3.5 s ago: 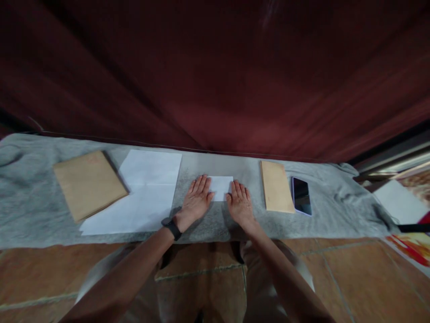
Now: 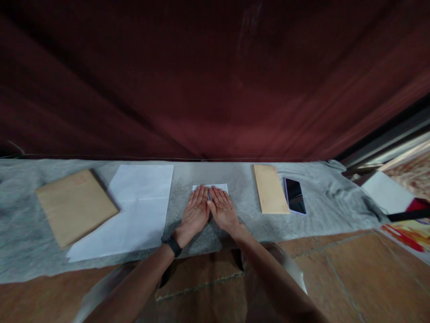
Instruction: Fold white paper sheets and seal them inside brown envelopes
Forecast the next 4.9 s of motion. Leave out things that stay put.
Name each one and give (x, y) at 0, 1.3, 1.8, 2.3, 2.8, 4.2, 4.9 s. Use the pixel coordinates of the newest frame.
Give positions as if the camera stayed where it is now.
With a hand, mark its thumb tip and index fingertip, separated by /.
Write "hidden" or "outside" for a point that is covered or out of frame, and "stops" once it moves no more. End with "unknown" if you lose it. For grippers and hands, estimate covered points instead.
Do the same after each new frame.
left hand: (206, 204)/(207, 190) (216, 221)/(211, 202) (218, 224)/(213, 202) (217, 223)/(212, 202) (216, 221)/(211, 201) (204, 201)/(199, 186) (195, 198)/(196, 192)
right hand: (210, 203)/(210, 190) (216, 204)/(217, 191) (224, 206)/(224, 193) (210, 211)/(210, 197) (215, 209)/(214, 195) (218, 207)/(218, 193) (213, 213)/(211, 199)

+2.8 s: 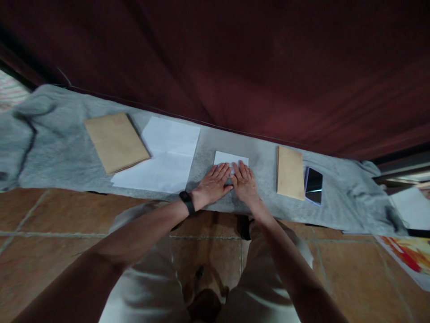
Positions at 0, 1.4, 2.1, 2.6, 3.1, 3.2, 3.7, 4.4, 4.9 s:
folded white paper sheet: (230, 166) (232, 165) (230, 165) (231, 166) (233, 163) (236, 159) (243, 158) (230, 169) (230, 169)
left hand: (232, 187)/(230, 170) (224, 167)/(221, 153) (217, 162)/(218, 157) (220, 162)/(218, 158) (228, 158)/(221, 158) (230, 152)/(226, 156) (234, 163)/(229, 157) (218, 165)/(222, 159) (228, 167)/(229, 156)
right hand: (232, 177)/(234, 165) (237, 175)/(239, 163) (230, 180)/(231, 167) (230, 180)/(230, 168) (234, 176)/(234, 163) (239, 173)/(237, 160) (247, 165)/(239, 165) (247, 171)/(247, 163) (232, 176)/(234, 165)

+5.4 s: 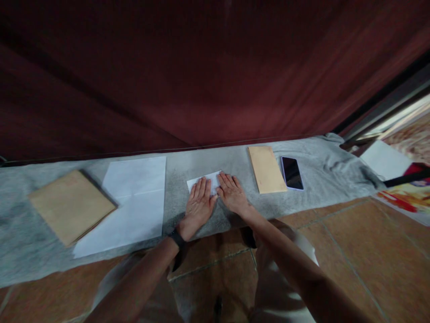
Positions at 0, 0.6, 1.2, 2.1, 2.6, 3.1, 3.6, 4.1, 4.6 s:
left hand: (215, 196)/(209, 181) (212, 194)/(209, 180) (224, 190)/(224, 176) (216, 185)/(214, 172) (195, 198)/(187, 185) (193, 199)/(186, 187) (193, 200)/(186, 187) (193, 199)/(187, 186) (191, 200)/(189, 189)
right hand: (218, 190)/(218, 177) (225, 183)/(224, 173) (227, 186)/(224, 176) (222, 191)/(220, 180) (226, 192)/(222, 181) (225, 205)/(222, 192) stops

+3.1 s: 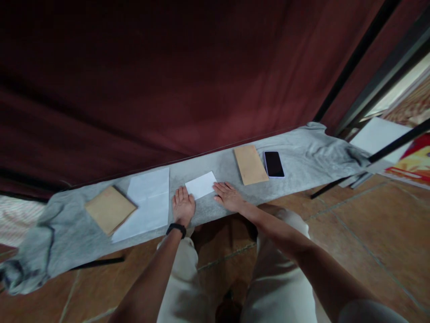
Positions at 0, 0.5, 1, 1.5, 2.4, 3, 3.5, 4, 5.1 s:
left hand: (190, 197)/(184, 188) (190, 197)/(184, 189) (189, 196)/(184, 188) (187, 197)/(187, 189) (194, 192)/(191, 193) (197, 193)/(196, 189) (193, 196)/(194, 188) (193, 191)/(194, 182) (200, 201)/(197, 189)
right hand: (215, 198)/(213, 189) (216, 197)/(214, 187) (216, 197)/(213, 186) (216, 196)/(213, 186) (216, 197)/(213, 187) (205, 185)/(201, 187) (218, 190)/(214, 181) (201, 195)/(201, 185) (209, 187)/(211, 177)

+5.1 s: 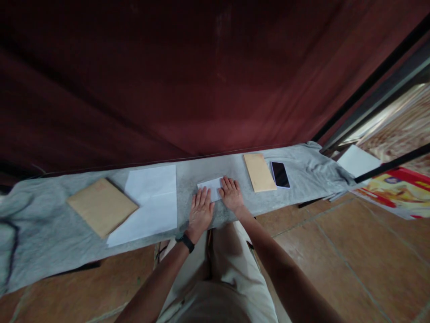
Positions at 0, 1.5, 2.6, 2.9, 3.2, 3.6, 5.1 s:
folded white paper sheet: (212, 189) (212, 190) (214, 189) (215, 178) (213, 185) (210, 193) (209, 194)
left hand: (212, 204)/(209, 191) (210, 200)/(205, 188) (206, 194)/(205, 190) (200, 186)/(204, 187) (205, 195)/(201, 188) (201, 200)/(192, 184) (224, 192)/(223, 183)
right hand: (220, 190)/(222, 180) (225, 192)/(224, 183) (218, 203)/(216, 191) (221, 189)/(216, 185) (219, 189)/(216, 190) unknown

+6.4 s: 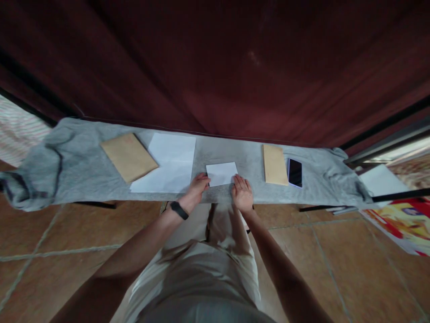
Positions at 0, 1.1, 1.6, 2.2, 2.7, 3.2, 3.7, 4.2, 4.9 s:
folded white paper sheet: (222, 174) (229, 170) (232, 175) (236, 178) stops
brown envelope: (129, 157) (129, 157) (129, 157) hidden hidden (115, 158) (178, 169) (183, 171) (184, 176)
left hand: (211, 180)/(209, 174) (220, 182)/(219, 175) (219, 181)/(215, 168) unknown
right hand: (234, 187)/(233, 177) (232, 178)/(231, 179) (245, 180)/(245, 179) (249, 183)/(249, 184) (249, 183)/(249, 184) (250, 182)/(249, 182) (252, 184)/(256, 179) (219, 183)/(218, 180) (212, 184)/(211, 181)

